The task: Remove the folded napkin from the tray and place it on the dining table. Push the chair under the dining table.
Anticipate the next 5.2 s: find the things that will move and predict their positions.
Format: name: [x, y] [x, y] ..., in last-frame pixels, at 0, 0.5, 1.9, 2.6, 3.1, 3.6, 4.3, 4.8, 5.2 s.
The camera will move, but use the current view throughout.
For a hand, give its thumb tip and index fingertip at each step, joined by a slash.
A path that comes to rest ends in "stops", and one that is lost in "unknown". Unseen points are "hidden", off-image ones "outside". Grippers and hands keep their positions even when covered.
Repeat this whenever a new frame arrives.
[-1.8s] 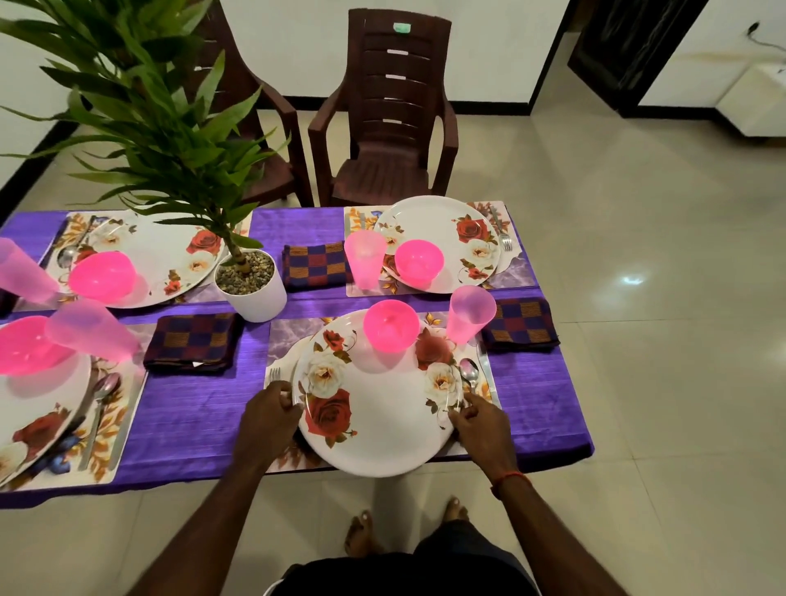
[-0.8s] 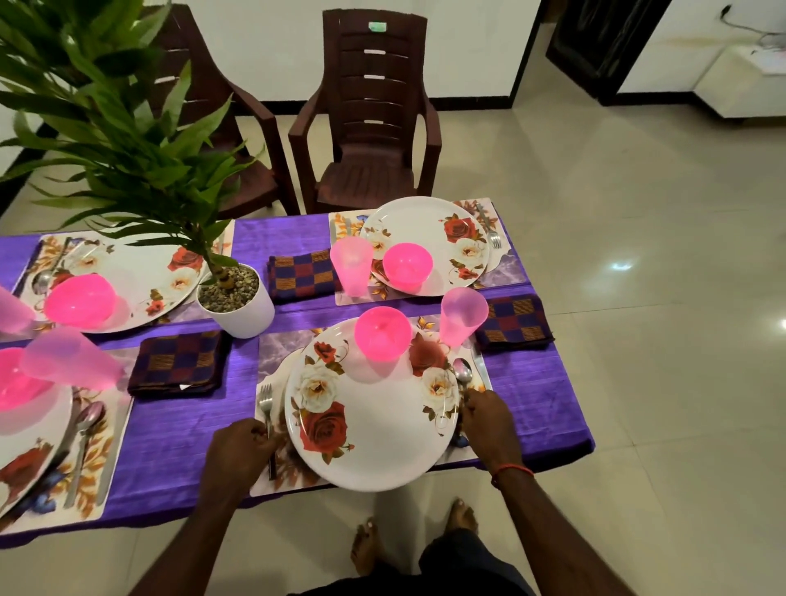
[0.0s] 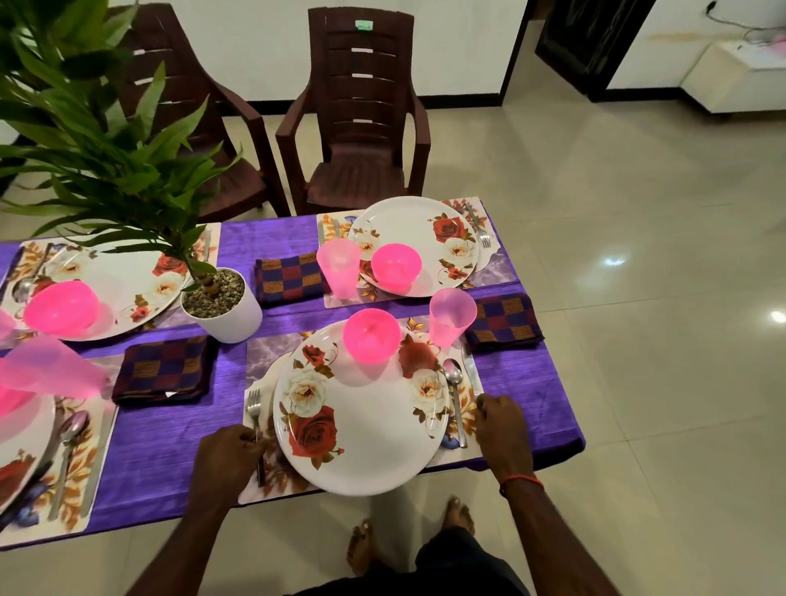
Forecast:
left hand: [259, 444]/[258, 455] [256, 444]/[253, 449] [334, 420]/[309, 399] [401, 484]/[355, 472] [481, 574]/[404, 565] outside outside outside unknown
right hand: [476, 408]/[479, 397] [459, 416]/[465, 396] [444, 407]/[443, 370] [431, 448]/[410, 423] [496, 526]/[450, 481] outside/[566, 592] outside outside outside

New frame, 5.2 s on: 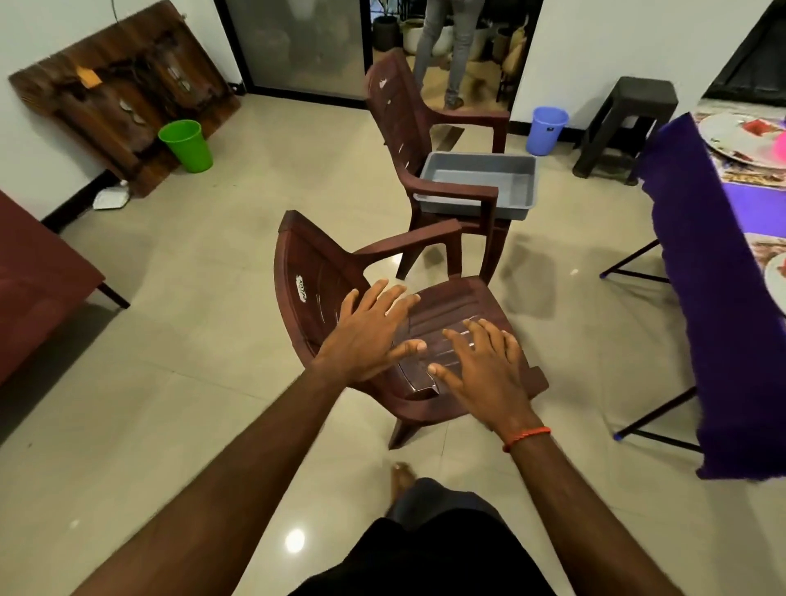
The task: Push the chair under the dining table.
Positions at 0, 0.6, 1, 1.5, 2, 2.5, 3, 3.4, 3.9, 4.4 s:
brown plastic armchair: [393, 332] [393, 332] [393, 332] [405, 333] [411, 339] [447, 325] [498, 329] [514, 326] [526, 341] [525, 347]
left hand: [426, 339]/[414, 295] [363, 264]/[369, 238] [336, 245]/[355, 231] [311, 242]/[323, 233] [334, 241]/[342, 232] [392, 209]/[403, 199] [465, 199]/[467, 200] [491, 195]/[493, 189] [504, 215]/[498, 202] [496, 221]/[503, 214]
right hand: [431, 363]/[447, 332] [375, 289]/[399, 278] [349, 273]/[391, 274] [315, 291]/[353, 318] [336, 316]/[367, 349] [388, 299]/[404, 325] [436, 278]/[452, 304] [462, 280]/[478, 298] [483, 300]/[504, 324] [488, 306]/[504, 327]

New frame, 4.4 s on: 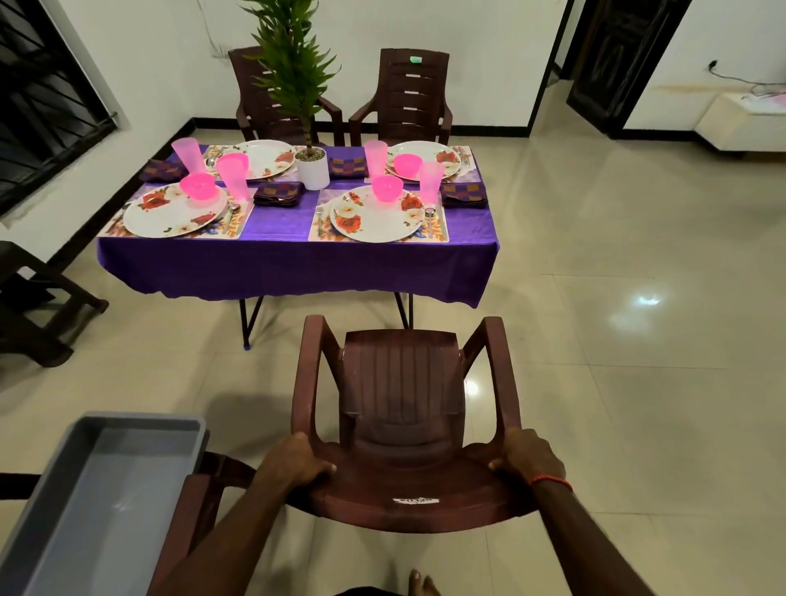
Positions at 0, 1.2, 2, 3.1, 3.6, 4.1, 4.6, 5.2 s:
brown plastic armchair: [405, 424] [401, 426] [359, 393] stops
left hand: [337, 468]/[309, 459] [340, 443]/[315, 441] [420, 422]/[394, 371] [679, 364]/[637, 326] [657, 271]/[623, 252] [628, 204]/[596, 196] [614, 155]/[586, 150] [573, 114]/[546, 118]
right hand: [489, 465]/[506, 444] [462, 453]/[478, 439] [470, 443]/[492, 395] [709, 387]/[666, 355] [651, 298]/[645, 284] [632, 218]/[624, 209] [626, 152]/[611, 151] [577, 121]/[568, 112]

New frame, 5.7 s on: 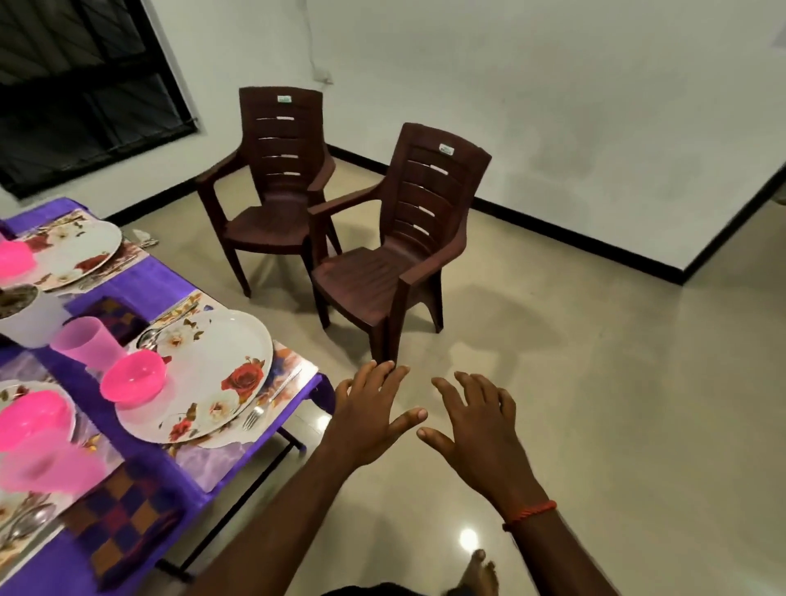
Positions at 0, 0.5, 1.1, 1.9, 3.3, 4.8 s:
left hand: [424, 408]/[406, 365] [437, 320]/[405, 299] [390, 251]/[361, 252] [328, 256]/[290, 279] [190, 330]/[168, 373] [266, 392]/[281, 389]
right hand: [421, 427]/[438, 388] [442, 320]/[440, 306] [392, 250]/[382, 236] [329, 259]/[301, 254] [195, 316]/[159, 330] [212, 320]/[194, 332]

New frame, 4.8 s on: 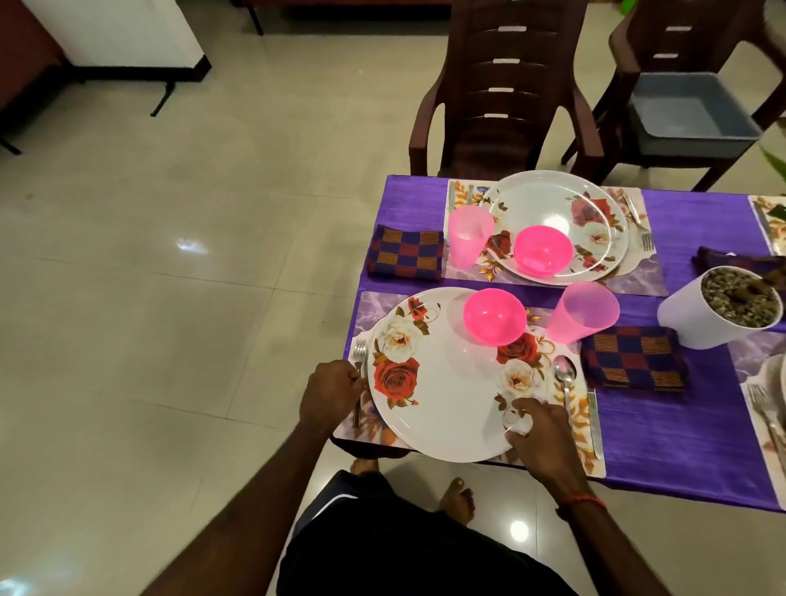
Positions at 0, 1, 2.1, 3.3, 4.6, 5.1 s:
metal fork: [359, 381] [364, 377] [376, 372] [381, 372] stops
metal table knife: [593, 412] [591, 393] [576, 393] [583, 399] stops
left hand: [361, 375]/[353, 389] [361, 378]/[353, 393] [376, 372]/[365, 387] [378, 377]/[364, 391] [378, 381]/[366, 391] [379, 386]/[364, 398]
right hand: [512, 432]/[516, 405] [558, 413]/[560, 406] [557, 464]/[573, 436] [529, 473]/[539, 440] [535, 411]/[541, 399] [521, 415]/[525, 395]

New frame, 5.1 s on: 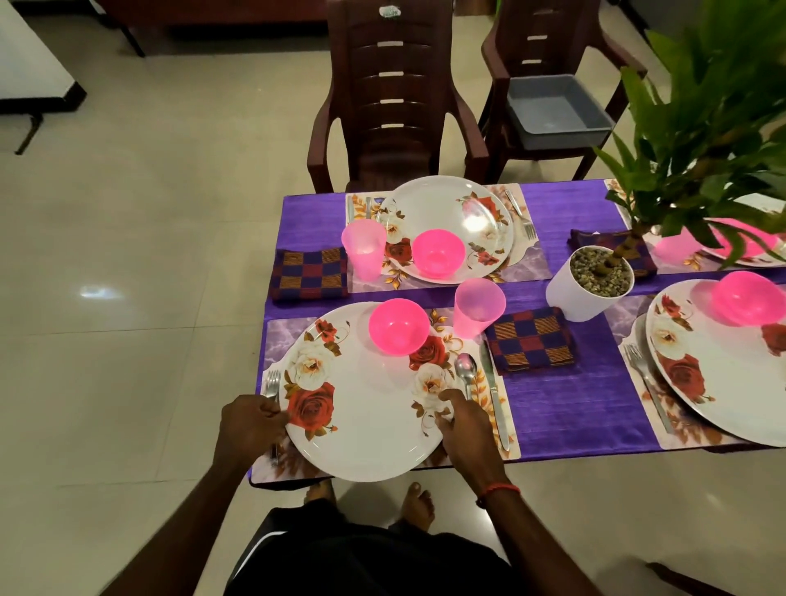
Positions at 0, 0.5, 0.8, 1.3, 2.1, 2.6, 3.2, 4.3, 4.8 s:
metal fork: [273, 403] [261, 434] [261, 434] [261, 434] hidden hidden hidden hidden hidden
left hand: [295, 418]/[278, 435] [298, 400]/[278, 378] [320, 385]/[294, 353] [326, 378]/[319, 325] [327, 434]/[357, 373] [279, 564]/[335, 472] outside unknown
right hand: [438, 416]/[439, 396] [431, 399]/[440, 367] [403, 384]/[414, 348] [385, 363]/[411, 332] [353, 458]/[408, 443] outside/[386, 583] outside unknown

